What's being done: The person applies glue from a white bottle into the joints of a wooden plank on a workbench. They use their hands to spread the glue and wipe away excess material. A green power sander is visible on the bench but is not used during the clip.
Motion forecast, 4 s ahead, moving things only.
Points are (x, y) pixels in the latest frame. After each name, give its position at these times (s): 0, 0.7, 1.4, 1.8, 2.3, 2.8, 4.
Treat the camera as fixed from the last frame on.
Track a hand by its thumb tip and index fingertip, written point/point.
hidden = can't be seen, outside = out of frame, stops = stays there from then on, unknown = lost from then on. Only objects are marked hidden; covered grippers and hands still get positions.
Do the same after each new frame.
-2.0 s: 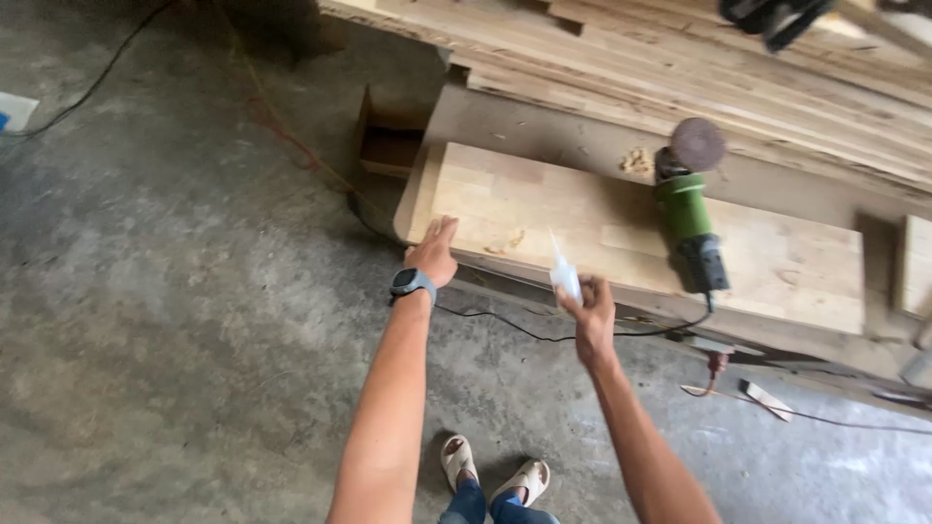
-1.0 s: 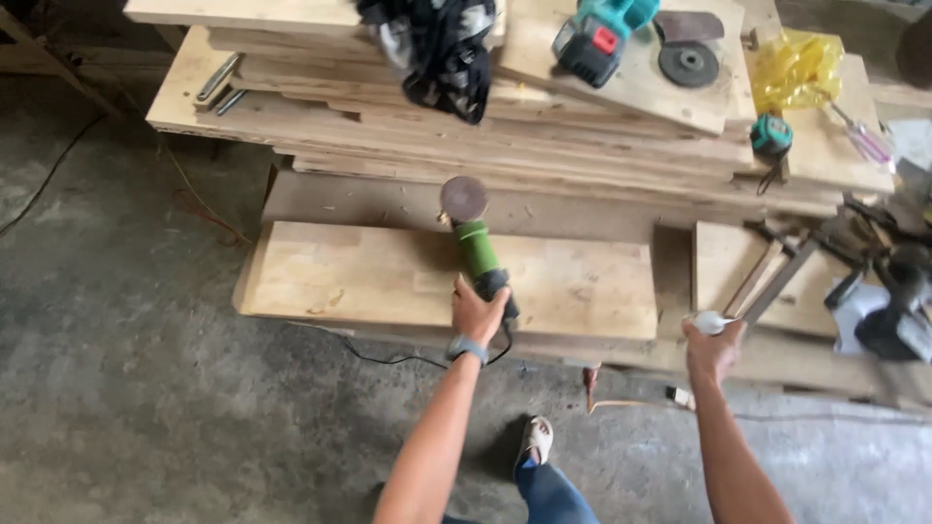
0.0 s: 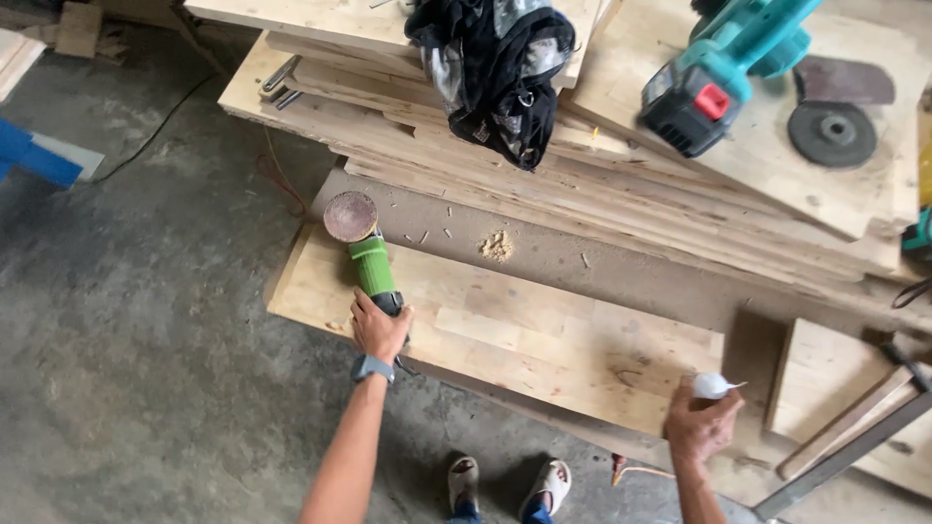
white glue bottle: (709, 386) (713, 395) (709, 392) (708, 390) (707, 389) (707, 390) (623, 374)
left hand: (408, 308)/(353, 287) (510, 253)/(507, 263) (560, 333)/(553, 329) (557, 345)/(571, 322) (559, 360)/(562, 311) (558, 352)/(549, 301) (480, 318)/(466, 284)
right hand: (687, 381)/(724, 389) (690, 381)/(728, 392) (687, 382)/(734, 402) (684, 381)/(734, 401) (685, 378)/(719, 393) (684, 377)/(717, 394) (618, 368)/(633, 366)

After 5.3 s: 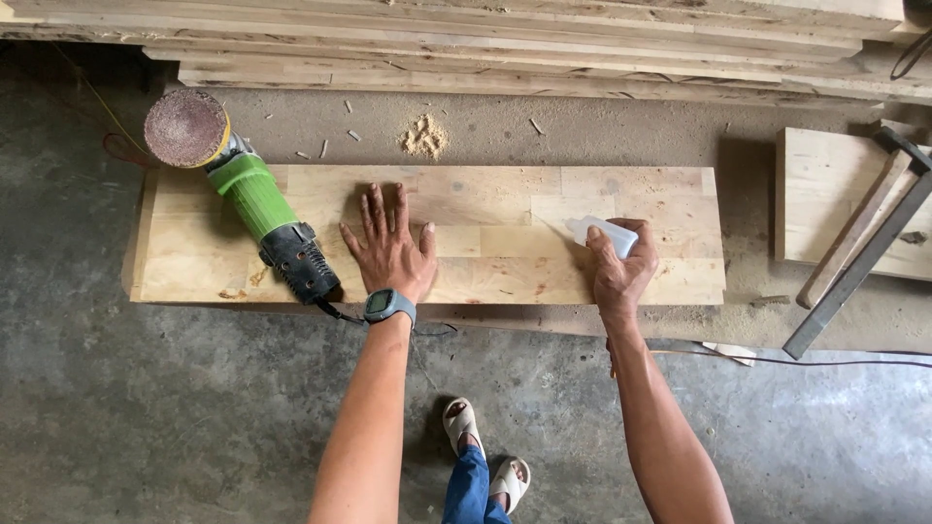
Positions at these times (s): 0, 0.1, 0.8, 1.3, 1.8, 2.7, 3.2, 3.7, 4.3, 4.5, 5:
white glue bottle: (604, 236) (605, 237) (605, 237) (605, 237) (606, 237) (690, 234) (768, 258) (790, 207) (756, 118) (770, 116) (756, 113)
green power sander: (255, 199) (255, 199) (255, 199) (255, 199) (255, 199) (255, 199) (255, 199) (260, 202) (419, 260) (525, 290) (785, 214)
left hand: (430, 227)/(398, 187) (430, 228)/(398, 188) (430, 227)/(398, 188) (431, 227)/(400, 188) (430, 228)/(399, 188) (427, 229)/(398, 190) (432, 241)/(439, 205) (333, 241)/(275, 254) (496, 310)/(430, 310) (584, 349)/(530, 339) (746, 332)/(709, 286)
right hand: (592, 226)/(611, 225) (593, 227)/(612, 226) (591, 228)/(610, 225) (588, 229)/(608, 226) (591, 229)/(609, 228) (653, 243)/(685, 221) (738, 252)/(791, 249) (766, 208)/(798, 202) (727, 134)/(765, 103) (739, 127)/(803, 100) (707, 251)/(715, 254)

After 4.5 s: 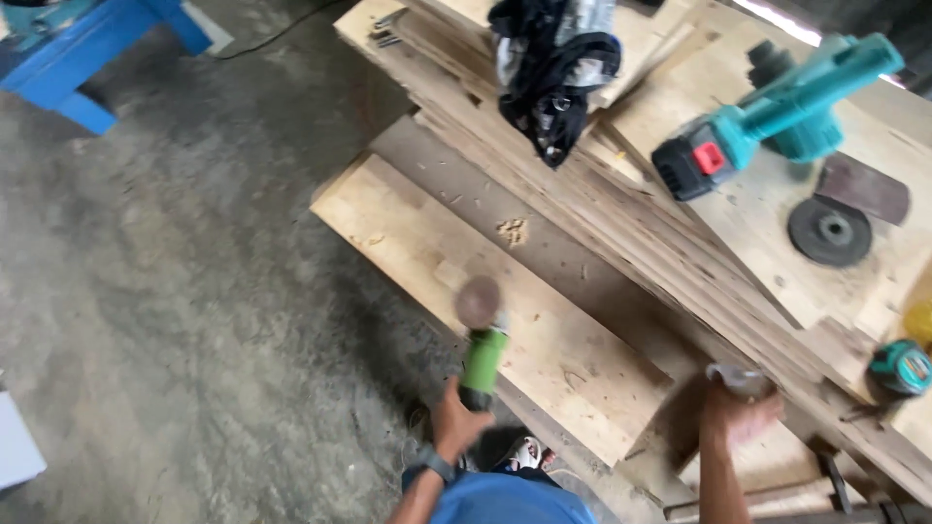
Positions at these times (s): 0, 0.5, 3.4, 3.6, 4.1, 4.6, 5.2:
green power sander: (484, 354) (644, 425) outside outside (550, 452) (420, 260) (403, 214)
long wooden plank: (491, 307) (491, 307) (469, 280) (471, 277) stops
left hand: (494, 414)/(473, 385) (587, 480)/(587, 437) (520, 267)/(517, 244) (523, 266)/(528, 241) (479, 447)/(494, 433) (412, 321)/(401, 302) (407, 263)/(389, 243)
right hand: (715, 370)/(770, 386) (602, 417)/(610, 425) outside outside (546, 450)/(539, 431) (504, 284)/(517, 273) (526, 236)/(523, 235)

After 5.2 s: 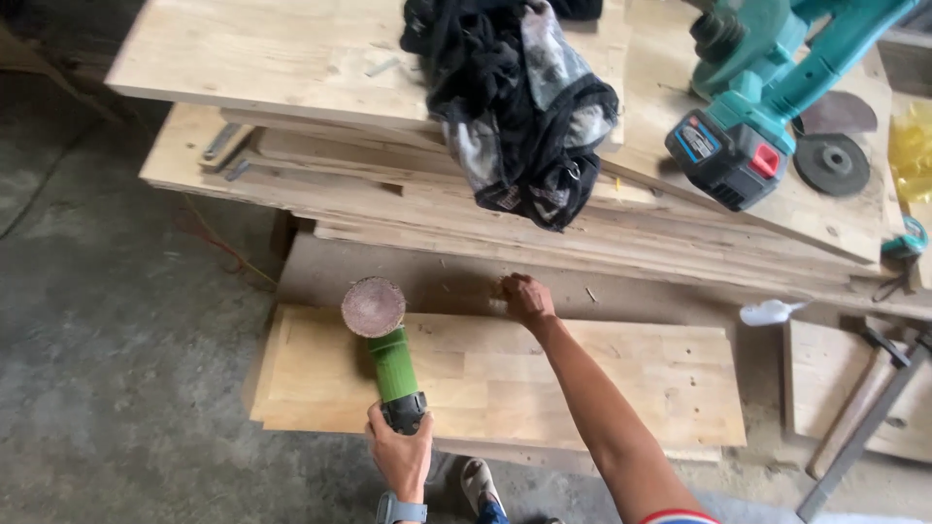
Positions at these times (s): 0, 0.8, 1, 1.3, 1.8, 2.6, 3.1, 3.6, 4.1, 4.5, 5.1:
white glue bottle: (766, 313) (766, 313) (766, 313) (766, 313) (766, 313) (766, 313) (766, 313) (766, 313) (766, 313) (766, 313) (769, 378)
green power sander: (392, 365) (395, 361) (418, 364) stops
left hand: (427, 415)/(388, 403) (428, 408)/(376, 404) (450, 413)/(392, 425) (634, 410)/(636, 387) (686, 378)/(681, 339) (687, 373)/(671, 330) (676, 368)/(667, 328) (671, 365)/(674, 329) (666, 360)/(670, 331) (645, 378)/(612, 343) (635, 383)/(609, 346)
right hand: (508, 293)/(503, 293) (692, 346)/(695, 344) (684, 345)/(687, 345) (687, 360)/(691, 349) (697, 390)/(712, 364) (699, 391)/(714, 362) (692, 374)/(695, 340) (689, 376)/(695, 338) (701, 371)/(719, 339) (726, 326)/(787, 315) (755, 386)/(781, 374)

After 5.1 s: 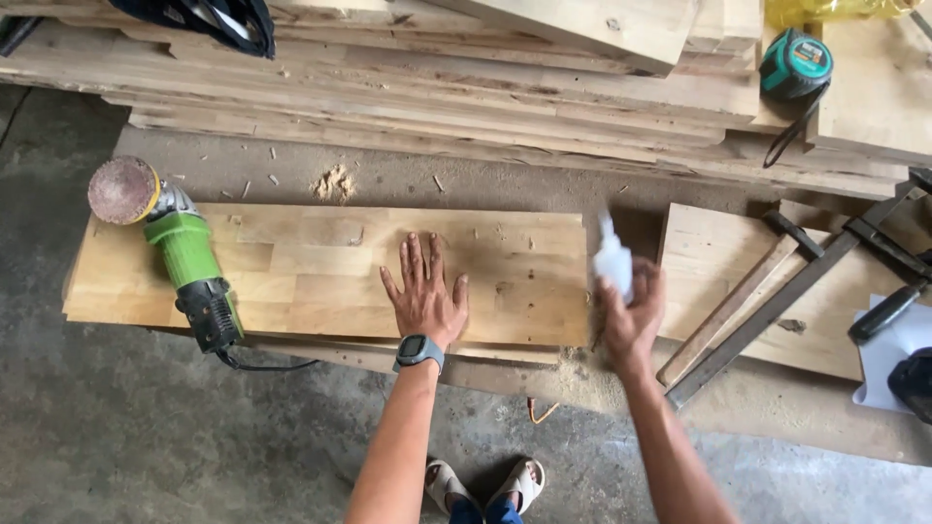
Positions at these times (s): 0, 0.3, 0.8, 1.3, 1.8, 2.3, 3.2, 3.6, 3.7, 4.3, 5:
white glue bottle: (612, 266) (597, 290) (593, 285) (591, 283) (589, 283) (589, 283) (605, 272) (597, 271) stops
right hand: (596, 277)/(630, 263) (591, 284)/(607, 280) (579, 272)/(601, 271) (577, 274)/(601, 271) (576, 274)/(602, 272) (578, 275)/(602, 273) (596, 262)/(612, 261) (589, 262)/(609, 260) (588, 261)/(607, 259) stops

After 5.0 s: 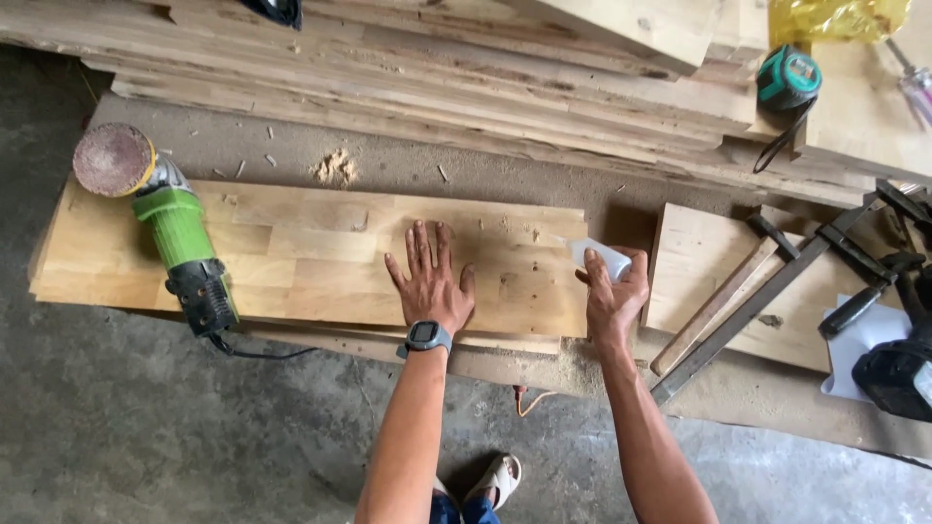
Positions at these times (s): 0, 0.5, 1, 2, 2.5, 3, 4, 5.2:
left hand: (470, 266)/(440, 225) (472, 266)/(442, 224) (472, 267)/(443, 223) (413, 204)/(411, 193) (533, 273)/(524, 268) (519, 258)/(502, 221) (539, 279)/(531, 249) (524, 353)/(520, 356)
right hand: (589, 250)/(607, 251) (593, 252)/(610, 253) (597, 270)/(616, 265) (590, 284)/(608, 273) (598, 283)/(609, 269) (591, 277)/(603, 263) (594, 280)/(609, 266) (598, 280)/(606, 266)

